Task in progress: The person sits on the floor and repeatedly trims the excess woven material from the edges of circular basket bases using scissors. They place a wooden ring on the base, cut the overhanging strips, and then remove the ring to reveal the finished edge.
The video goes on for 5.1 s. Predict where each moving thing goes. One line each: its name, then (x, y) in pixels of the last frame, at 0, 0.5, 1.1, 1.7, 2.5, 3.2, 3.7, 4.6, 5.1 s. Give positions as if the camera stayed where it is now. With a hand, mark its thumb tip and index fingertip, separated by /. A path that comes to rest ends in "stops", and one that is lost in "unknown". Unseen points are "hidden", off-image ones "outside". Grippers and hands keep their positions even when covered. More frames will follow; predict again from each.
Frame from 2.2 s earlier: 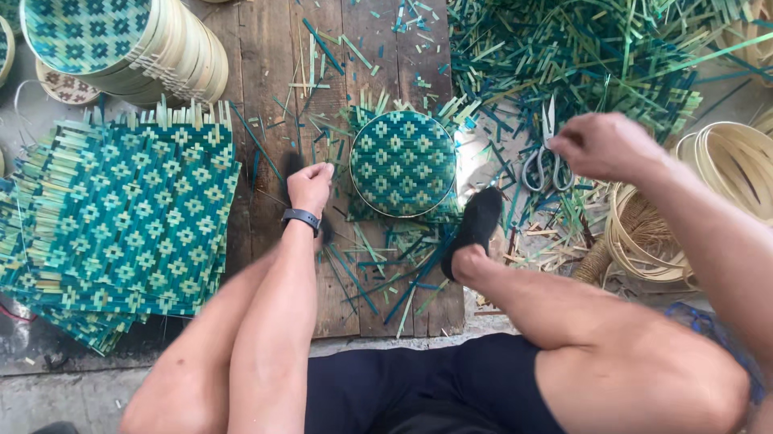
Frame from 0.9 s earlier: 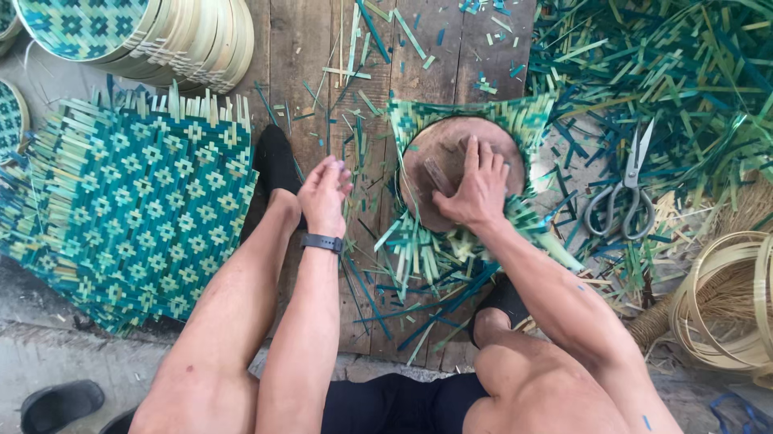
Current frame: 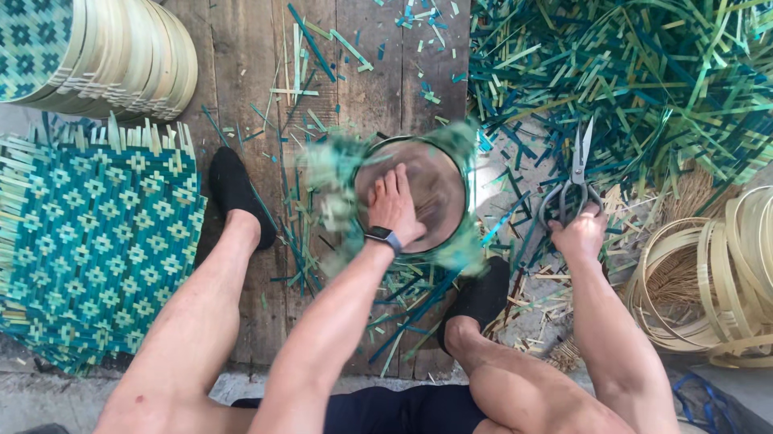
large metal scissors: (576, 181) (532, 181) (460, 182) (500, 214) (489, 171) (508, 181) (498, 213) (486, 172) (474, 174)
round wooden mold with handles: (411, 195) (412, 196) (410, 198) (422, 193) (426, 195) (427, 198) (426, 202) (425, 202) (417, 209)
left hand: (420, 223)/(396, 163) (402, 220)/(419, 175) (404, 214)/(423, 172) (435, 223)/(420, 163) (432, 227)/(429, 166) (415, 235)/(441, 181) (422, 234)/(441, 182) (460, 191)/(397, 172) (450, 216)/(407, 173)
right hand: (552, 220)/(592, 204) (507, 221)/(515, 216) (448, 192)/(464, 197) (493, 237)/(522, 230) (505, 188)/(531, 173) (517, 203)/(540, 185) (500, 231)/(524, 229) (495, 194)/(524, 171) (489, 190)/(510, 168)

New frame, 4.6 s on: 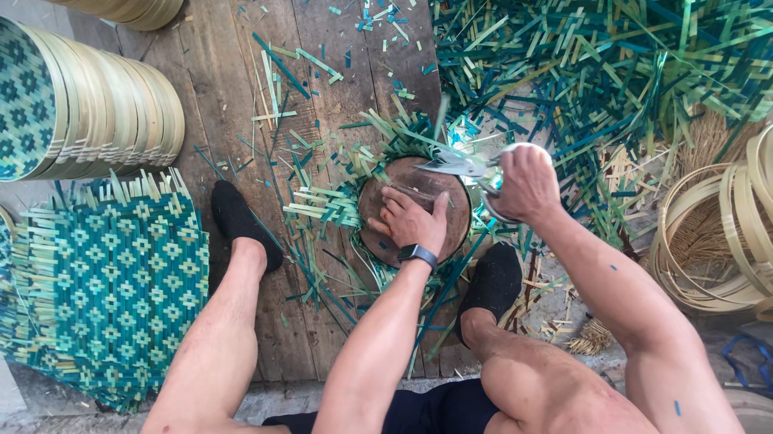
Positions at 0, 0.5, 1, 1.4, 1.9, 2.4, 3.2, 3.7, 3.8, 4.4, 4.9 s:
large metal scissors: (473, 170) (462, 175) (475, 167) (477, 176) (466, 170) (471, 168) (473, 164) (474, 156) (473, 153) (460, 157) (483, 166)
round wooden mold with handles: (414, 211) (408, 218) (406, 215) (407, 213) (406, 207) stops
round green woven basket base: (414, 211) (406, 217) (403, 213) (407, 209) (406, 203) (408, 203) (404, 196) (404, 197) (403, 197) (401, 203) (406, 204)
left hand: (446, 194)/(382, 186) (443, 220)/(392, 186) (437, 234)/(405, 184) (439, 226)/(406, 175) (435, 228)/(411, 169) (434, 229)/(415, 169) (423, 222)/(375, 175) (418, 226)/(379, 171) (418, 226)/(379, 172) (407, 230)/(381, 171) (399, 233)/(406, 174)
right hand: (486, 190)/(511, 163) (479, 187)/(496, 162) (476, 185)/(502, 157) (489, 190)/(505, 159) (494, 177)/(509, 153) (499, 174)/(504, 155) (479, 176)/(503, 151) (482, 169)/(503, 138) (477, 169)/(503, 136) (485, 164)/(487, 138) (496, 171)/(509, 148)

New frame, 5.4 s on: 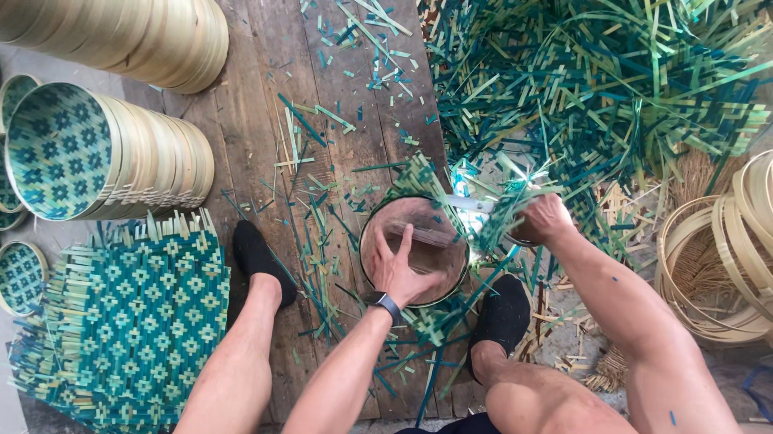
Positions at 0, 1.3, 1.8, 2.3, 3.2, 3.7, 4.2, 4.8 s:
large metal scissors: (486, 207) (465, 205) (558, 243) (593, 203) (558, 238) stops
ragged green woven offcut: (501, 211) (525, 198) (638, 118) (691, 95) hidden hidden hidden hidden
left hand: (432, 282)/(413, 224) (408, 303)/(436, 248) (414, 294)/(438, 239) (420, 285)/(442, 235) (445, 205)/(444, 198) (433, 203)/(431, 193) (392, 212)/(384, 204) (388, 268)/(393, 269)
right hand: (511, 223)/(519, 217) (487, 208)/(503, 200) (567, 280)/(561, 281) (571, 213)/(620, 206) (465, 238)/(469, 236) (461, 240)/(471, 235) (467, 260)/(475, 252) (465, 243)/(468, 243)

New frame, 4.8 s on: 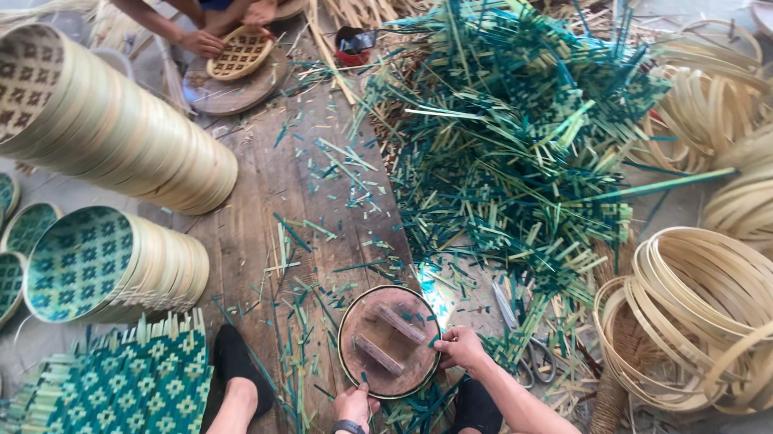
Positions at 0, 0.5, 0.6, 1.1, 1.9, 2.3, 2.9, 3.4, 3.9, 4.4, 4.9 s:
round wooden mold with handles: (390, 341) (388, 346) (384, 346) (368, 332) (441, 329) (417, 334) (359, 335) (357, 326) (357, 326) hidden hidden
round green woven basket base: (390, 341) (391, 344) (388, 343) (389, 305) (370, 338) (277, 150) (274, 139) stops
square green woven mat: (139, 386) (139, 386) (139, 386) (139, 386) (139, 386) (139, 386) (139, 386) (85, 428) (265, 307) (378, 327) (370, 322)
left hand: (367, 378)/(371, 379) (357, 401)/(355, 396) (357, 387)/(347, 384) (357, 340)/(342, 330) (346, 377)/(357, 389) (370, 325)/(377, 336) (214, 400)/(147, 386) (132, 409)/(120, 424) (295, 397)/(281, 393) (326, 354)/(303, 343) (325, 358)/(319, 355)
right hand: (436, 343)/(438, 344) (407, 344)/(429, 298) (388, 359)/(407, 299) (379, 343)/(398, 312) (481, 333)/(463, 314) (466, 333)/(442, 326) (412, 353)/(410, 360) (424, 356)/(421, 361) (436, 316)/(413, 326) (421, 330)/(421, 322) (410, 318)/(413, 310)

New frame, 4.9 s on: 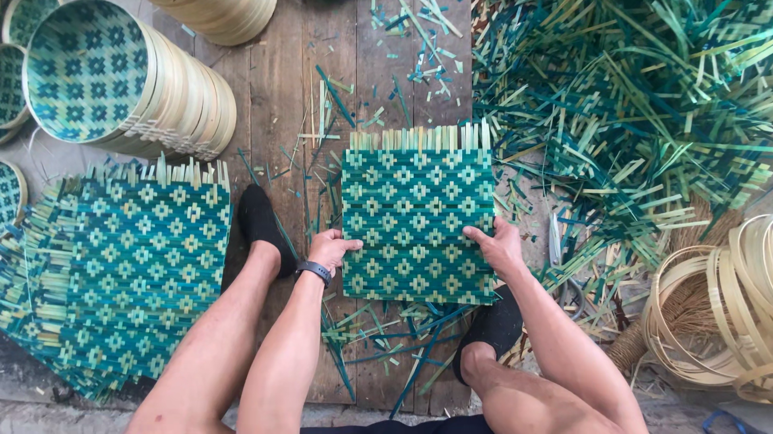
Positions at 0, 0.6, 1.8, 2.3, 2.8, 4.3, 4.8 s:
thin bamboo hoop: hidden hidden outside (622, 192) (458, 237) (417, 206) (415, 222)
left hand: (360, 240)/(354, 235) (345, 225)/(329, 214) (332, 211)/(326, 206) (408, 160)/(452, 159) (343, 211)/(366, 190) (300, 196)/(322, 206) (320, 186)/(327, 217)
right hand: (466, 230)/(471, 220) (718, 276)/(754, 275) outside (657, 361)/(622, 338) (580, 246)/(633, 178) (542, 188)/(526, 162) (523, 196)/(499, 185)

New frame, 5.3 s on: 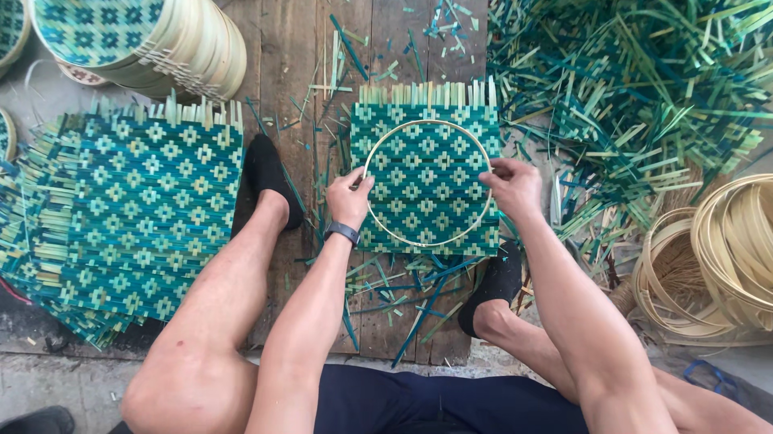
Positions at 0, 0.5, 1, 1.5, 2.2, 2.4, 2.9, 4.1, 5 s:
thin bamboo hoop: (428, 182) (423, 179) (423, 174) (427, 182) (421, 195) (423, 187) (423, 191) (426, 167) (421, 199)
left hand: (371, 175)/(363, 165) (370, 183)/(360, 172) (370, 179)/(364, 167) (373, 172)/(365, 171) (369, 185)/(361, 174) (382, 151)/(376, 136) (400, 131)/(396, 133) unknown
right hand: (485, 174)/(491, 163) (479, 174)/(487, 165) (476, 156)/(482, 154) (479, 162)/(485, 159) (475, 168)/(484, 164) (405, 233)/(406, 187) (391, 236)/(392, 204) (561, 158)/(540, 111) (442, 139)/(453, 129)

